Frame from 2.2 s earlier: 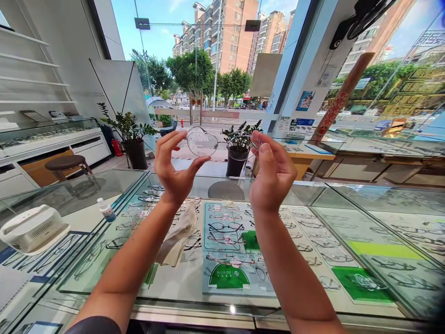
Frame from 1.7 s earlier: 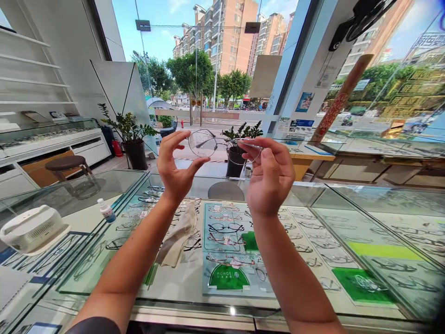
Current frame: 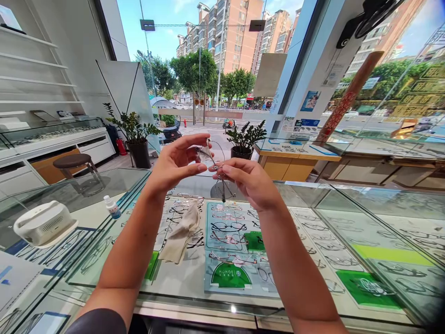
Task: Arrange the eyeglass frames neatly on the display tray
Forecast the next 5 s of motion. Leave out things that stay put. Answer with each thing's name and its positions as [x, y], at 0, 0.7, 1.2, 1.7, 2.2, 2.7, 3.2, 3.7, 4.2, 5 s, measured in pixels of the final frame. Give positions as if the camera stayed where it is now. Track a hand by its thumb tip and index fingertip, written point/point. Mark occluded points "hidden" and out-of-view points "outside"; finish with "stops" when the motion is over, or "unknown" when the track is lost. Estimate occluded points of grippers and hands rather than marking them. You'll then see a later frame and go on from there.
round thin-rimmed eyeglasses: [216, 165] [216, 150] [187, 166] [170, 173] hidden hidden hidden hidden hidden hidden
white drawer with portrait leaflet: hidden hidden hidden hidden hidden outside outside outside [166, 330] outside
left hand: [209, 171]/[210, 137] [226, 159]/[219, 165] [182, 170]/[181, 168] [164, 182]/[165, 180] [167, 180]/[166, 179] outside [188, 329]/outside [201, 307]/[198, 316] [201, 313]/[198, 323] outside
right hand: [220, 167]/[215, 171] [217, 166]/[213, 160] [236, 175]/[240, 174] [242, 173]/[247, 177] [235, 181]/[240, 182] [221, 226]/[227, 227] outside outside [269, 321]/outside outside

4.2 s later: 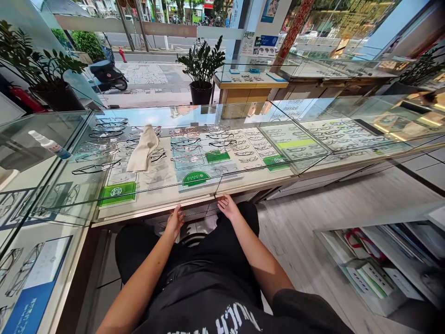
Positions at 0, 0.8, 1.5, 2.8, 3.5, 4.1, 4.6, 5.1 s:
white drawer with portrait leaflet: [156, 215] [153, 227] stops
thin metal eyeglasses: [221, 142] [221, 142] [218, 144] [238, 202] [222, 168] [222, 168] [217, 157] [214, 157]
left hand: [180, 204]/[180, 210] [198, 255]/[197, 247] [234, 222]/[231, 216] [240, 224]/[235, 228] stops
right hand: [222, 192]/[225, 199] [230, 256]/[229, 258] [223, 152]/[224, 150] [248, 199]/[247, 200] [227, 168]/[226, 171] [229, 171]/[226, 171] [223, 160]/[219, 157] [215, 159]/[217, 158]

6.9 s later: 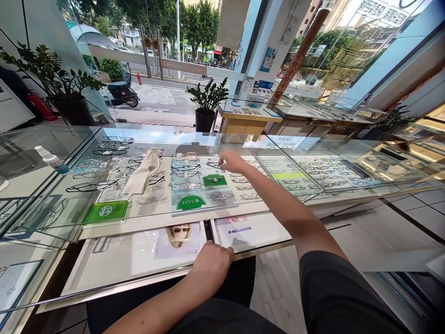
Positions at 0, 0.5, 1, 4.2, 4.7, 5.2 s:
dark thin-rimmed eyeglasses: [216, 165] [226, 227] [211, 182] [210, 167] stops
right hand: [222, 166]/[221, 168] [233, 225]/[233, 227] [216, 184]/[212, 186] [212, 168]/[211, 169] [197, 181]/[194, 181] [195, 233]/[194, 235]

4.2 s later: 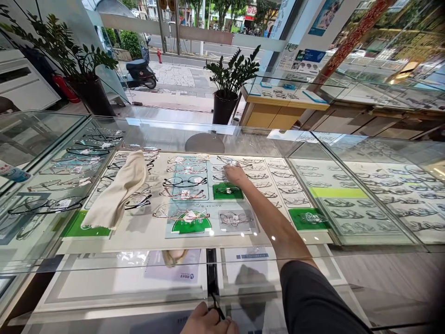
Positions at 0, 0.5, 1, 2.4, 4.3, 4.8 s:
right hand: [226, 172]/[224, 172] [203, 191]/[199, 190] [189, 272]/[188, 278] [245, 234]/[227, 204] [218, 163]/[218, 162] [215, 161]/[215, 161]

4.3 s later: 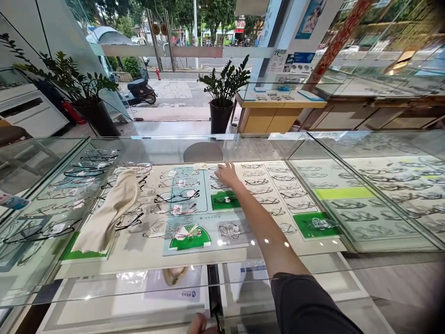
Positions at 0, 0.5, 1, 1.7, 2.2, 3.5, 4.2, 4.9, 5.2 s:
pink thin-rimmed eyeglasses: [182, 234] [182, 234] [182, 234] [182, 234] [161, 227] [181, 238] [186, 223] [178, 216] [177, 218]
right hand: [215, 172]/[216, 171] [211, 171]/[212, 170] [163, 245]/[164, 243] [175, 229]/[177, 223] [173, 232]/[173, 236] [191, 233]/[192, 234] [199, 225]/[195, 223] [180, 214]/[186, 212] [179, 215]/[184, 213]

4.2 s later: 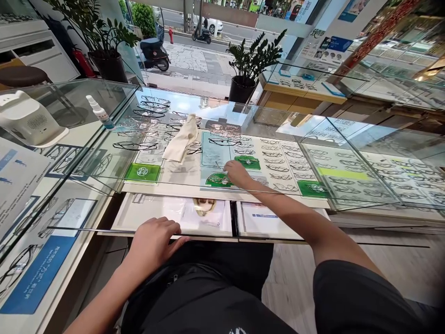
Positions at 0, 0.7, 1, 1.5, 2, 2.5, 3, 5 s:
black-rimmed eyeglasses: [225, 142] [225, 142] [225, 142] [225, 142] [225, 142] [218, 139] [219, 153] hidden
left hand: [186, 235]/[175, 237] [186, 235]/[175, 237] [187, 235]/[176, 236] [186, 234]/[176, 237] [185, 234]/[175, 236] [185, 237]/[175, 240] [184, 238]/[175, 241] [185, 247]/[175, 248]
right hand: [229, 173]/[224, 172] [213, 163]/[215, 165] [213, 163]/[213, 165] [207, 207]/[204, 211] [227, 139]/[228, 139] [226, 139]/[226, 142] [229, 158]/[229, 160] unknown

